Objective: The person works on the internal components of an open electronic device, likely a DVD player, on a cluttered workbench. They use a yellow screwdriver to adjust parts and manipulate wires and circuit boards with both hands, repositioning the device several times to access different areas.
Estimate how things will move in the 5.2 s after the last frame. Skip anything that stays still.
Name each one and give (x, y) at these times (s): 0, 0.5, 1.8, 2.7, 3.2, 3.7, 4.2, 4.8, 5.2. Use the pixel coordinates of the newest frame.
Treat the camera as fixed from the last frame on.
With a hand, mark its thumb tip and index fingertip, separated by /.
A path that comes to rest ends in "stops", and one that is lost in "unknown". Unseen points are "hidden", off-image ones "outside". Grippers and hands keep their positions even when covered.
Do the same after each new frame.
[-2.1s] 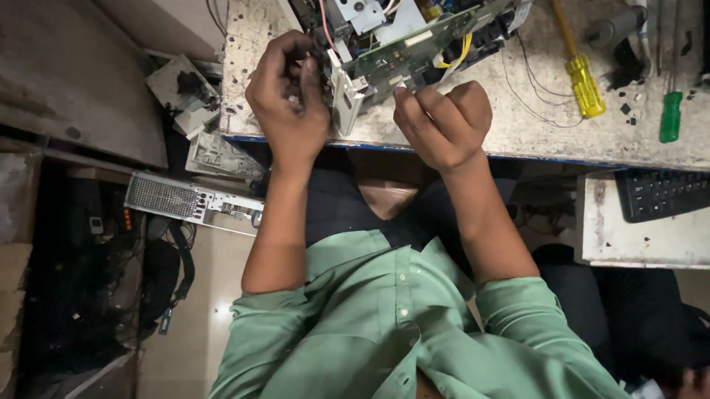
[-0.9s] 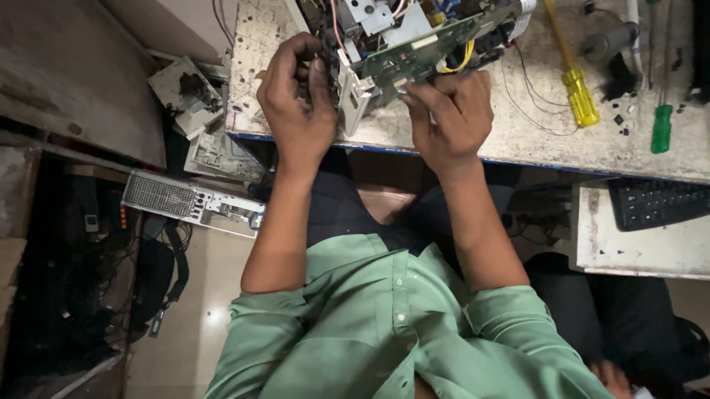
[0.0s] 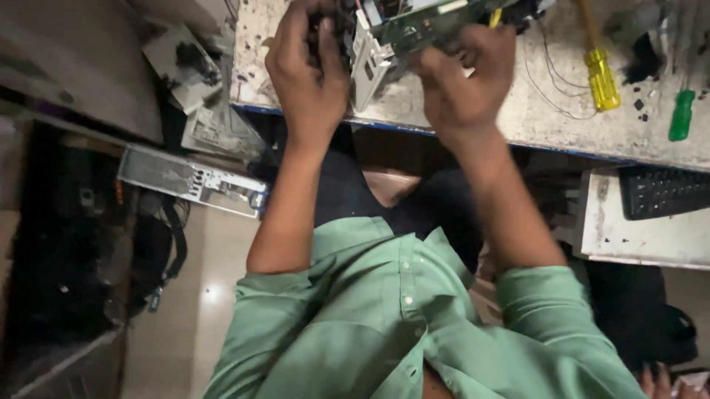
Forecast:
open printer chassis with green circuit board: (416, 22) (416, 10) outside outside outside outside stops
white flat ribbon cable: (466, 71) (453, 54) (459, 73) (444, 49) (445, 59) (490, 50) (491, 50) (491, 50) (496, 45)
left hand: (323, 21)/(325, 6) (339, 37)/(337, 5) (338, 39)/(340, 18) (340, 26)/(341, 5) (348, 34)/(343, 8) (355, 35)/(351, 7) stops
right hand: (426, 60)/(424, 58) (434, 93)/(427, 72) (438, 101)/(466, 80) (454, 53)/(451, 57) (450, 55)/(460, 85) (447, 58)/(456, 88) (450, 55)/(456, 89) (448, 55)/(454, 91) (444, 54)/(445, 81)

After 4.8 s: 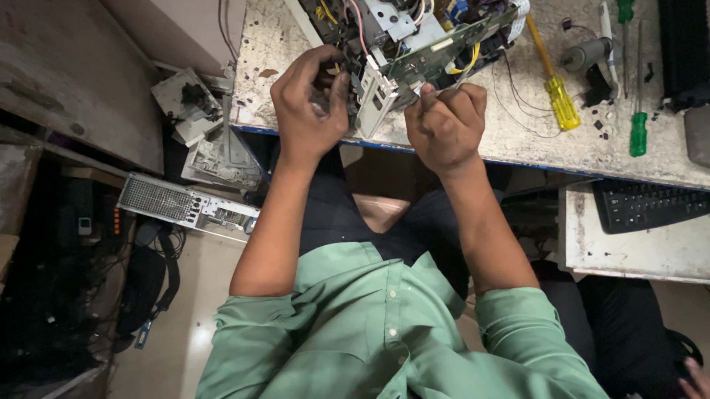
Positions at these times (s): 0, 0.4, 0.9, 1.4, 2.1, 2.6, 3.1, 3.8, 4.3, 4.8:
white flat ribbon cable: (457, 82) (461, 78) (417, 81) (417, 80) (418, 82) (413, 83) (410, 74) (412, 79) stops
left hand: (345, 70)/(339, 55) (345, 70)/(339, 53) (340, 65)/(334, 47) (340, 61)/(336, 47) (342, 67)/(336, 52) (334, 61)/(330, 48) (333, 58)/(331, 45) (332, 61)/(328, 46) (335, 60)/(333, 46) (336, 65)/(332, 52)
right hand: (422, 88)/(427, 116) (418, 86)/(419, 108) (418, 88)/(426, 94) (418, 87)/(423, 75) (417, 90)/(422, 87) (413, 87)/(426, 74) (417, 80)/(416, 79) (423, 84)/(421, 87) stops

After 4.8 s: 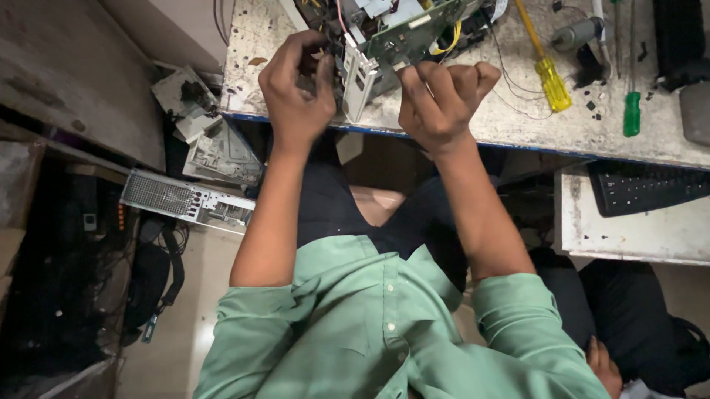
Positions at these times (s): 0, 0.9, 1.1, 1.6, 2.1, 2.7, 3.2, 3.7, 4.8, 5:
white flat ribbon cable: (403, 68) (398, 62) (435, 53) (439, 57) (438, 58) (418, 61) (402, 64) (404, 64) hidden hidden
left hand: (325, 54)/(321, 40) (323, 46)/(317, 32) (323, 45)/(317, 31) (322, 49)/(317, 32) (325, 47)/(322, 35) (326, 51)/(322, 33) (324, 50)/(320, 33) (326, 50)/(326, 35) (320, 43)/(316, 26) (322, 45)/(315, 28)
right hand: (412, 75)/(407, 71) (401, 66)/(402, 61) (402, 61)/(403, 63) (407, 67)/(406, 73) (404, 67)/(404, 72) (410, 73)/(401, 67) (409, 73)/(410, 69) (414, 70)/(416, 63) (420, 64)/(418, 51) (446, 52)/(453, 52)

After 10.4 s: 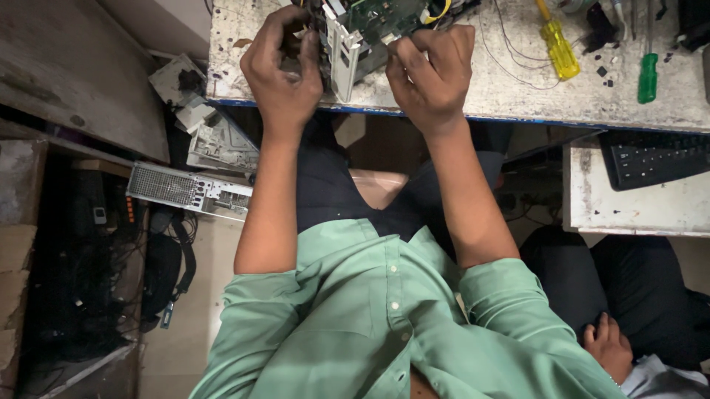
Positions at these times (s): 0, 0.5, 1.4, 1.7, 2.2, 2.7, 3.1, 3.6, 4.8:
open printer chassis with green circuit board: (380, 17) (378, 21) (364, 32) (370, 22) (371, 2) (322, 17) (325, 13) (341, 12) (345, 12)
white flat ribbon cable: (392, 40) (389, 40) (356, 56) stops
left hand: (311, 30)/(305, 14) (310, 30)/(303, 12) (309, 24)/(299, 10) (309, 26)/(299, 6) (359, 74)/(296, 3) (257, 70)/outside (257, 67)/outside (266, 69)/outside (255, 59)/outside

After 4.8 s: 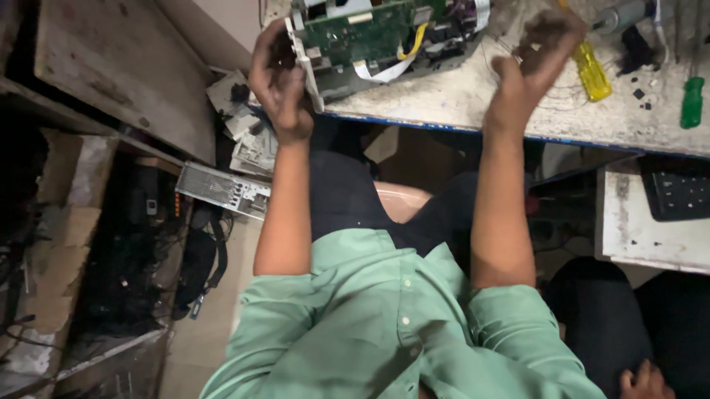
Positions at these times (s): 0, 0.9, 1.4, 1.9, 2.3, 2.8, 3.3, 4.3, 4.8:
open printer chassis with green circuit board: (383, 35) (429, 10) outside (463, 11) (414, 17) (408, 21) (402, 38) (415, 5) (413, 14)
right hand: (501, 60)/(550, 20) (398, 123)/(436, 120) (512, 69)/(567, 47) (474, 55)/(484, 51) (437, 77)/(447, 45) (446, 74)/(460, 39) (501, 43)/(505, 36) (517, 26)/(501, 48) (495, 43)/(506, 25)

